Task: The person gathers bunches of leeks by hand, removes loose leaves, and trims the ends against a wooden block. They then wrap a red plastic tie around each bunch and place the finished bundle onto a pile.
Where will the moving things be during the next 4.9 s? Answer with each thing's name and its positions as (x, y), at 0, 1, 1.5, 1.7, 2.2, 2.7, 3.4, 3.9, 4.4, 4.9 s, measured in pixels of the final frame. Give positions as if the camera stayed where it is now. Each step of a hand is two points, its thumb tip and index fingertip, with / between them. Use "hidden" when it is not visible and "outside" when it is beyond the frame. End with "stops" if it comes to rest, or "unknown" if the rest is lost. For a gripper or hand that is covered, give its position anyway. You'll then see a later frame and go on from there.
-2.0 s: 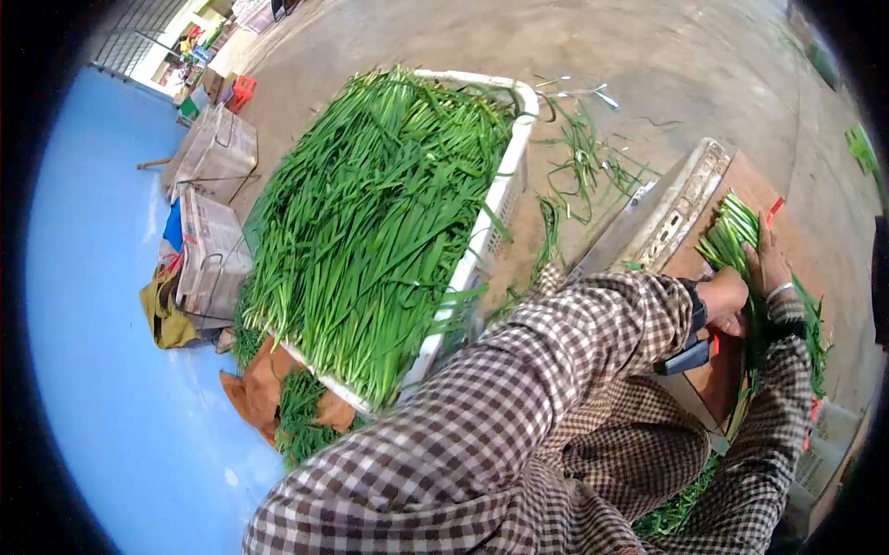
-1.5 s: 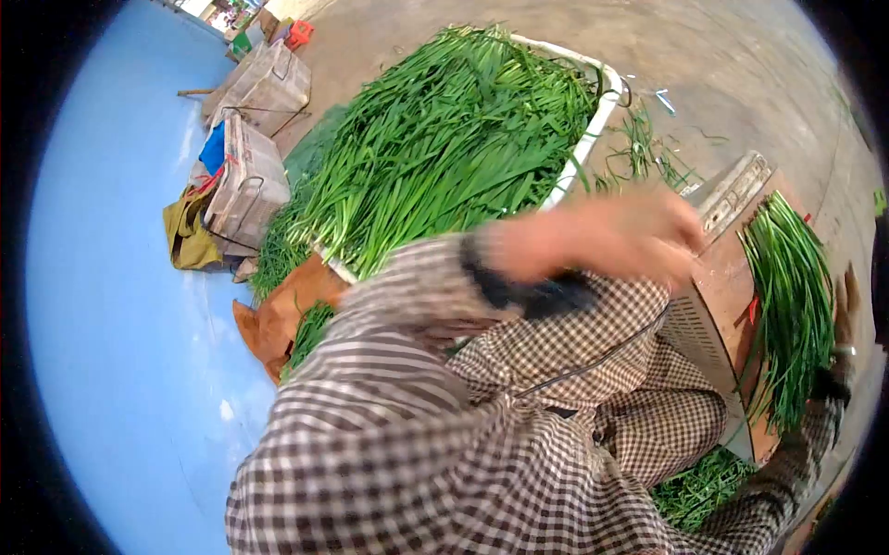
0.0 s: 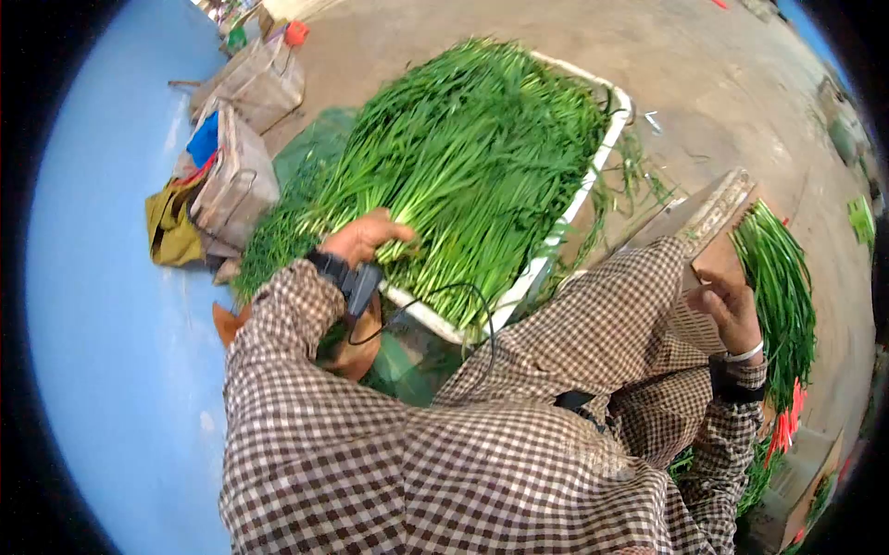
handful of green leeks: (424, 201) (485, 185) (697, 192) (701, 267) (697, 375) (704, 415) (729, 409) (715, 406) (718, 406) (703, 396)
left hand: (411, 233)/(405, 226) (465, 197)/(458, 254) (442, 131)/(438, 123) (619, 75)/(618, 44) (710, 353)/(698, 392) (682, 443)/(686, 438) (700, 426)/(708, 422) (714, 411)/(710, 424) (689, 423)/(688, 417) (679, 401)/(677, 399)
right hand: (705, 292)/(701, 272) (470, 259)/(440, 188) (782, 216)/(780, 189) (772, 258)/(760, 228) (762, 344)/(760, 335) (759, 394)/(758, 392) (783, 400)/(783, 394) (768, 402)/(767, 392) (762, 424)/(764, 403) (724, 440)/(721, 430)

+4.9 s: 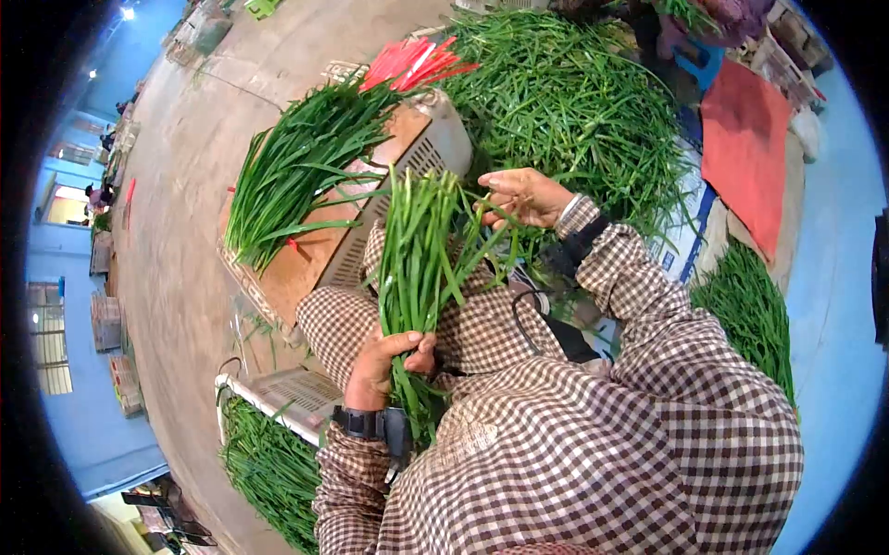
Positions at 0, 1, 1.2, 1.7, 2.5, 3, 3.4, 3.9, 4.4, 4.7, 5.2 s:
left hand: (420, 331)/(428, 317) (409, 341)/(421, 337) (412, 342)/(425, 335) (405, 345)/(418, 333) (412, 348)/(402, 322) stops
right hand: (493, 174)/(484, 178) (531, 142)/(548, 124) (457, 201)/(455, 144) (475, 170)/(467, 172) (472, 207)/(465, 188) (466, 200)/(466, 185) (479, 144)/(490, 143) (468, 149)/(474, 137) (455, 150)/(452, 159) (429, 195)/(438, 178) (422, 193)/(442, 186)

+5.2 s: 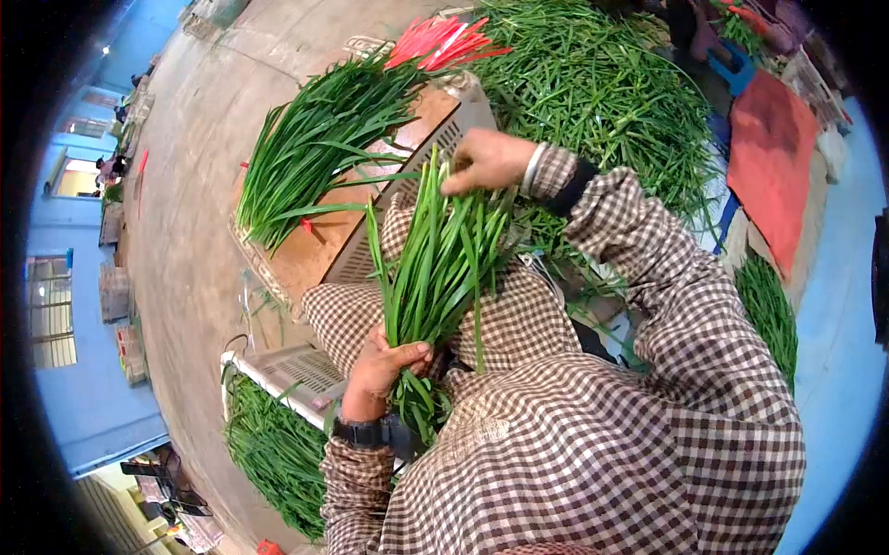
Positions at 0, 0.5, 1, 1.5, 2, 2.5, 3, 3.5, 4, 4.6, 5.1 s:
right hand: (447, 182)/(468, 175) (460, 155)/(458, 161) (471, 142)/(460, 128) (494, 172)/(476, 156) (480, 108)/(474, 114) (473, 177)/(480, 169) (483, 218)/(486, 211) (498, 161)/(491, 174) (540, 122)/(548, 113) (512, 160)/(510, 163) (530, 120)/(530, 104)

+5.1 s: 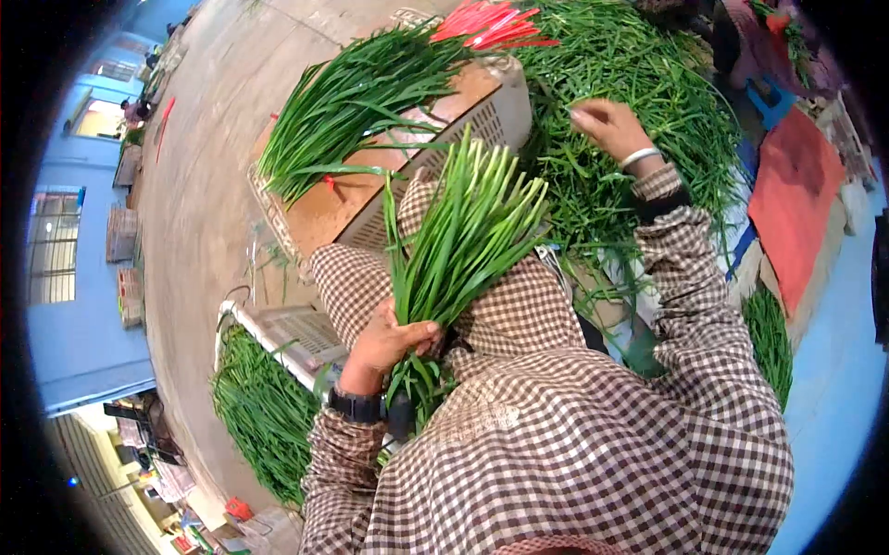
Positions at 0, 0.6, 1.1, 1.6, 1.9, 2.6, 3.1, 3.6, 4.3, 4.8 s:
handful of green leeks: (447, 250) (445, 255) (442, 262) (441, 262) (443, 260) (449, 259) (423, 267) (432, 259) (438, 256) (443, 252)
left hand: (436, 319)/(433, 305) (382, 304)/(407, 259) (379, 300)/(390, 252) (378, 295)/(384, 247) (376, 297)/(386, 248) (385, 293)/(414, 259) (371, 282)/(358, 239) (368, 283)/(375, 243) stops
right hand: (573, 113)/(574, 98) (571, 210)/(563, 199) (528, 255)/(521, 239) (498, 245)/(486, 233) (504, 245)/(500, 239) (604, 148)/(615, 128) (523, 294)/(524, 279) (511, 253)/(512, 246) (492, 235)/(499, 231) (508, 224)/(502, 212)

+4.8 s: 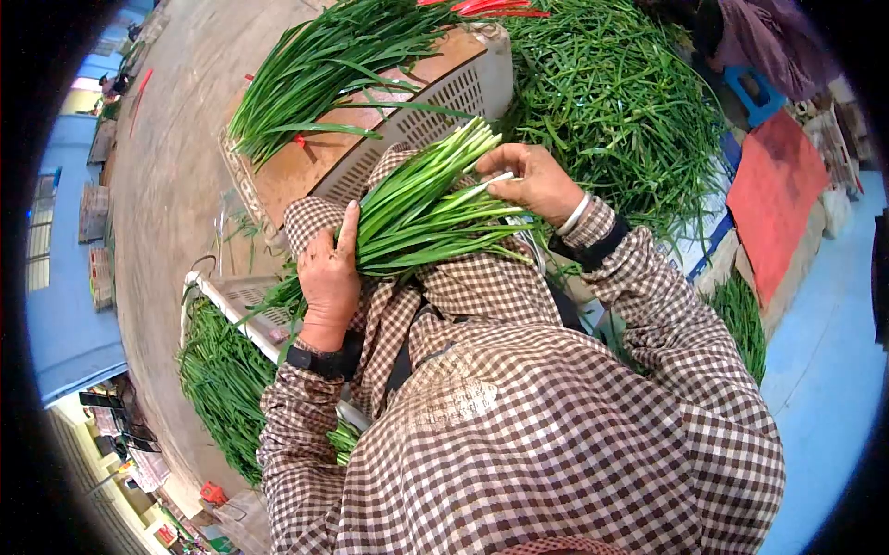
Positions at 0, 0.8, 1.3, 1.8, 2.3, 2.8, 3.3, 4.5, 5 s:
handful of green leeks: (417, 211) (420, 209) (422, 209) (413, 212) (419, 239) (411, 238) (404, 235) (404, 80) (311, 127)
left hand: (341, 243)/(353, 201) (341, 244)/(353, 201) (342, 244)/(353, 201) (343, 242)/(357, 201) (337, 244)/(356, 208) (341, 253)/(357, 214) (338, 252)/(335, 213) (340, 155)/(355, 109) (300, 238)/(403, 138)
right hand: (487, 183)/(481, 170) (531, 177)/(520, 163) (524, 186)/(534, 193) (532, 160)/(533, 140) (507, 275)/(482, 252) (498, 239)/(499, 218) (470, 202)/(455, 167) (396, 2)/(341, 21) (280, 63)/(253, 90)

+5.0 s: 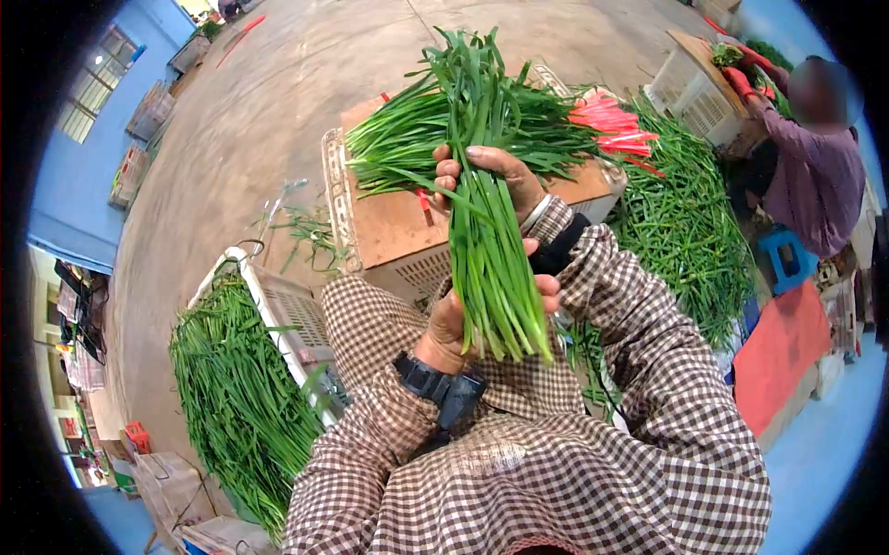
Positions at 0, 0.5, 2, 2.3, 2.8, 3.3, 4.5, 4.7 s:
handful of green leeks: (483, 208) (458, 195) (442, 172) (414, 123) (420, 122) hidden hidden hidden
large bundle of trimmed leeks: (417, 132) (417, 132) (417, 132) (417, 132) (410, 133) (403, 139) (415, 151) (418, 155)
left hand: (461, 285)/(538, 247) (478, 250)/(491, 245) (418, 172)/(420, 140) (319, 142)/(288, 122) (400, 200)/(376, 123) (393, 189)/(386, 128) (391, 183)/(386, 140) (391, 183)/(389, 151)
right hand: (473, 143)/(440, 147) (509, 220)/(506, 234) (467, 171)/(449, 149) (405, 125)/(401, 117) (410, 144)/(405, 127) (396, 110)/(394, 103) (391, 132)/(400, 133) (398, 160)/(404, 132)

